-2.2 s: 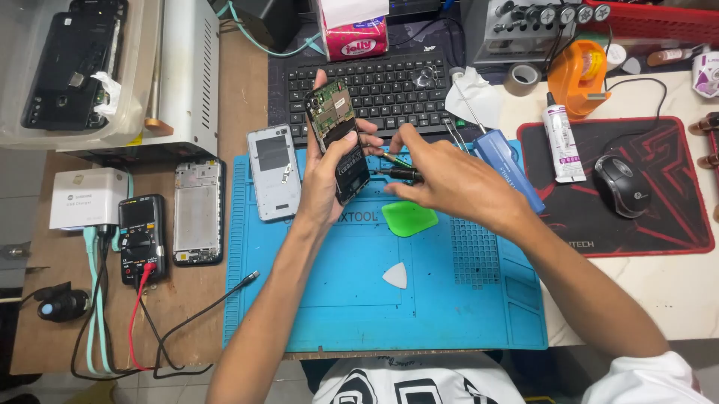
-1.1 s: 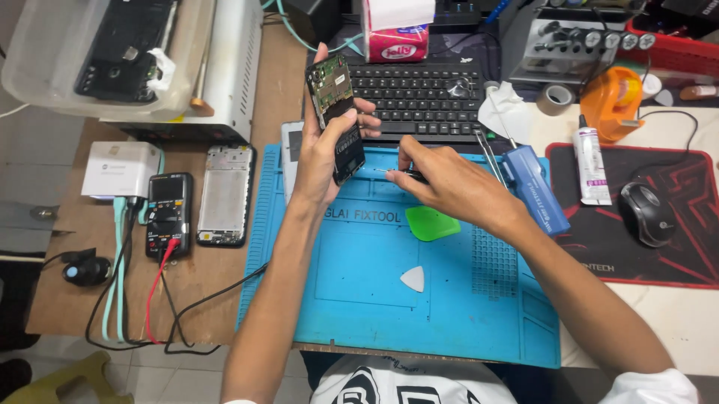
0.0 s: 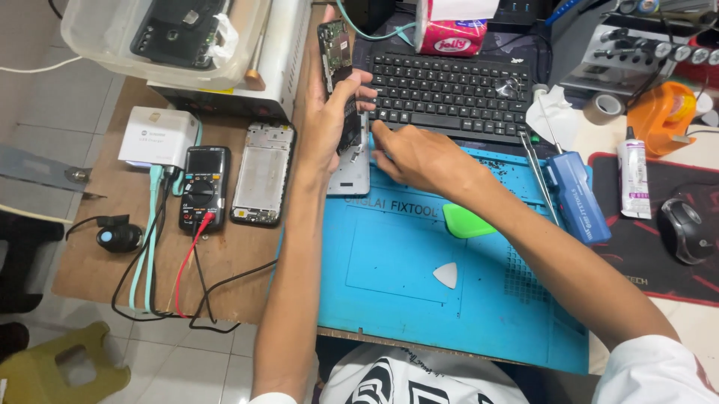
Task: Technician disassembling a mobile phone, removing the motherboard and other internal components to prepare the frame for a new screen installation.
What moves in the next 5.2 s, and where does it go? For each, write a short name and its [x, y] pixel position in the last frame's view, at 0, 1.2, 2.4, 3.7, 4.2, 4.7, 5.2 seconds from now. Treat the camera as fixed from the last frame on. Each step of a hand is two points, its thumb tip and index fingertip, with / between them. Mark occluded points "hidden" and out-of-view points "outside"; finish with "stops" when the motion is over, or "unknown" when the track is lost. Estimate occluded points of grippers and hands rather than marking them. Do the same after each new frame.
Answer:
opened smartphone with exposed board and battery: [340, 81] [468, 146] [469, 150] [474, 144] [473, 143] [451, 136] [436, 123]
black precision screwdriver: hidden [551, 186] [553, 186] [540, 196] [532, 194] [512, 183] [493, 166]
left hand: [358, 73]/[330, 19] [490, 140]/[471, 99] [495, 150]/[473, 104] [491, 130]/[503, 123] [493, 130]/[508, 122] [475, 129]/[449, 86] [457, 114]/[471, 101]
right hand: [376, 158]/[388, 145] [538, 189]/[541, 177] [542, 190]/[539, 179] [530, 198]/[524, 194] [524, 195]/[522, 203] [507, 184]/[516, 184] [478, 163]/[495, 161]

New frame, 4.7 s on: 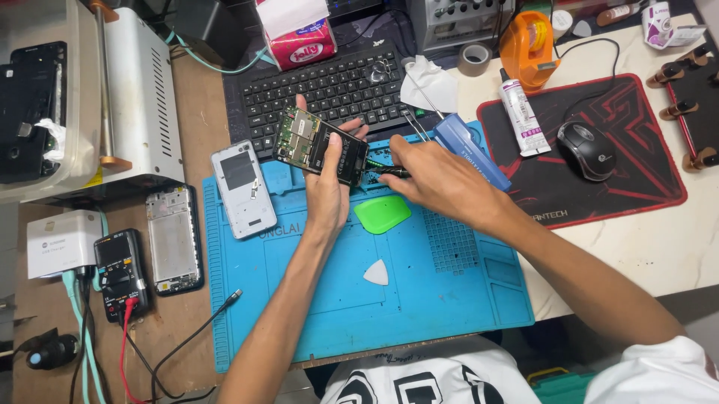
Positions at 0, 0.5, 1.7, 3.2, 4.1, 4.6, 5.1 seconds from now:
opened smartphone with exposed board and battery: [320, 147] [297, 142] [286, 141] [177, 142] [190, 150] [259, 151] [270, 148]
black precision screwdriver: [393, 171] [371, 161] [362, 158] hidden [291, 182] [339, 180] [350, 171]
left hand: [335, 134]/[300, 101] [309, 128]/[324, 108] [299, 127]/[257, 98] [186, 154]/[182, 123] [213, 146]/[212, 139] [280, 129]/[295, 124] [282, 128]/[298, 118]
right hand: [388, 174]/[399, 170] [352, 165]/[374, 154] [351, 160]/[362, 154] [253, 191]/[260, 181] [306, 185]/[284, 174] [332, 189]/[314, 183] [338, 181]/[330, 172]

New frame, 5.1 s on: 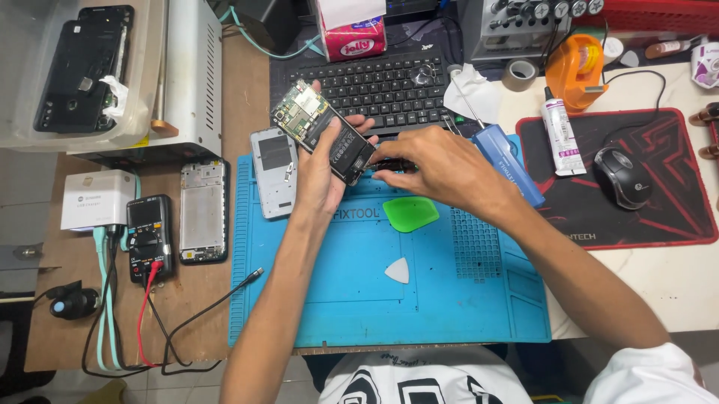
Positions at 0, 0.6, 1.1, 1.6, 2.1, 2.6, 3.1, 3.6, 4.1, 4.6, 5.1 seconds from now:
opened smartphone with exposed board and battery: [322, 132] [321, 132] [334, 135] [332, 133] [332, 133] [330, 136] [328, 135] [313, 128] [217, 118] [187, 121] [208, 118]
black precision screwdriver: [394, 165] [395, 165] [384, 172] [390, 172] [379, 171] [390, 173] [397, 172] hidden hidden hidden hidden
left hand: [338, 115]/[352, 107] [336, 112]/[355, 105] [351, 125]/[365, 119] [349, 125]/[327, 90] [348, 123]/[362, 117] [347, 122]/[361, 115] [348, 119]/[365, 113] [330, 117]/[342, 111] [231, 101]/[239, 94] [198, 108]/[166, 82] [221, 106]/[195, 79]
right hand: [382, 174]/[374, 164] [374, 166]/[389, 178] [387, 155]/[411, 189] [385, 189]/[387, 159] [381, 158]/[400, 182] [382, 191]/[384, 156] [383, 177]/[390, 175] [362, 167]/[357, 164] [299, 174]/[301, 177] [278, 173]/[283, 173] [330, 170]/[325, 159]

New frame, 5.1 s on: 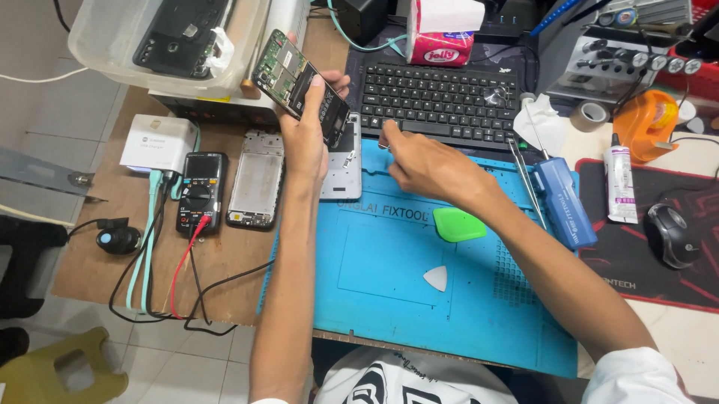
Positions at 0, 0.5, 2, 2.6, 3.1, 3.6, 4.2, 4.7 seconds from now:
opened smartphone with exposed board and battery: [300, 88] [352, 101] [392, 126] [393, 127] [393, 125] [374, 107] [289, 84] [295, 87]
black precision screwdriver: hidden [443, 161] [455, 179] [436, 177] [448, 180] [422, 169] hidden hidden
left hand: [319, 79]/[297, 48] [368, 85]/[388, 79] [404, 115]/[424, 115] [407, 117]/[430, 118] [405, 112]/[427, 113] [391, 97]/[409, 97] [304, 75]/[306, 62] [306, 75]/[300, 53]
right hand: [399, 164]/[394, 153] [447, 169]/[442, 159] [443, 174]/[456, 191] [442, 170]/[448, 182] [437, 183]/[443, 171] [421, 174]/[417, 168] [347, 157]/[355, 158] [376, 153]/[373, 148]

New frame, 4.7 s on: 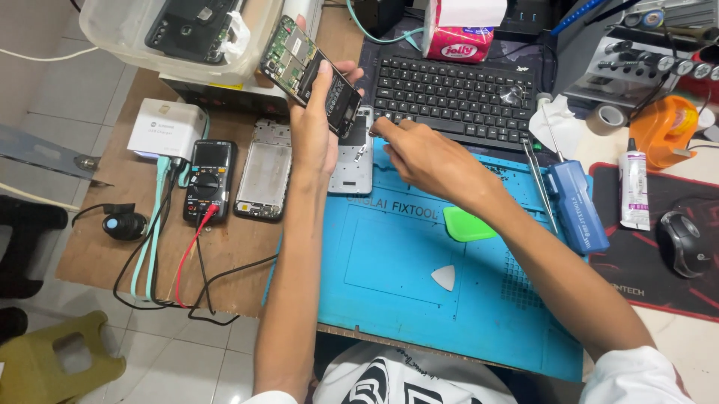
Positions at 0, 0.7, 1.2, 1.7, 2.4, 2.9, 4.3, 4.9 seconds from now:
opened smartphone with exposed board and battery: [312, 76] [398, 105] [405, 112] [408, 118] [418, 144] [428, 151] [438, 183] [438, 183]
black precision screwdriver: hidden [458, 167] [457, 172] [469, 162] [455, 172] [484, 159] [421, 133] [368, 139]
small black phone speaker cover: hidden hidden hidden [425, 165] [424, 189] [444, 170] [381, 135] [344, 149]
left hand: [325, 65]/[319, 41] [410, 83]/[433, 82] [423, 100]/[442, 100] [419, 88]/[442, 101] [418, 122]/[413, 132] [439, 134]/[424, 130] [376, 130]/[384, 120] [334, 124]/[338, 124]
right hand: [391, 148]/[388, 143] [451, 175]/[445, 162] [447, 167]/[449, 182] [448, 176]/[450, 153] [446, 198]/[445, 179] [457, 182]/[458, 170] [399, 150]/[406, 139] [366, 156]/[362, 139]

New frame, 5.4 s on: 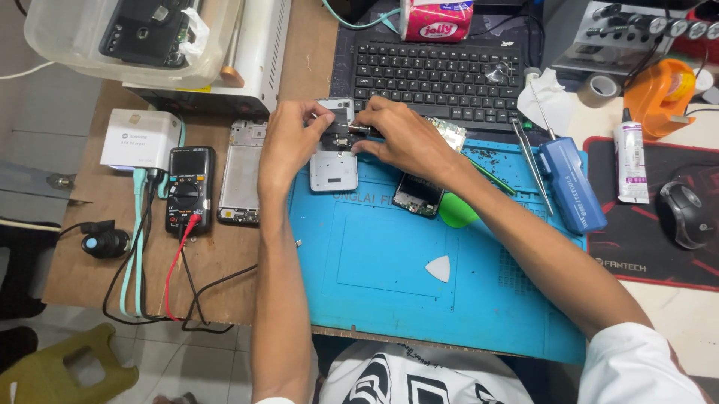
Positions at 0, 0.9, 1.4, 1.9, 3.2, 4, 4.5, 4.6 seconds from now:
black precision screwdriver: [366, 130] [559, 157] [624, 167] [629, 168] [403, 150] [367, 161] [351, 150] [354, 147]
small black phone speaker cover: [339, 141] [518, 150] [573, 155] [593, 153] [331, 115] [324, 118] stops
left hand: [323, 118]/[329, 116] [489, 146]/[504, 140] [560, 161]/[591, 145] [567, 153]/[591, 150] [313, 114]/[320, 105] [306, 117]/[312, 106] stops
right hand: [360, 148]/[356, 130] [536, 164]/[537, 141] [586, 169]/[591, 145] [590, 165]/[599, 139] [406, 165]/[400, 143] [363, 170]/[353, 157] [349, 159]/[341, 148] [352, 158]/[346, 146]

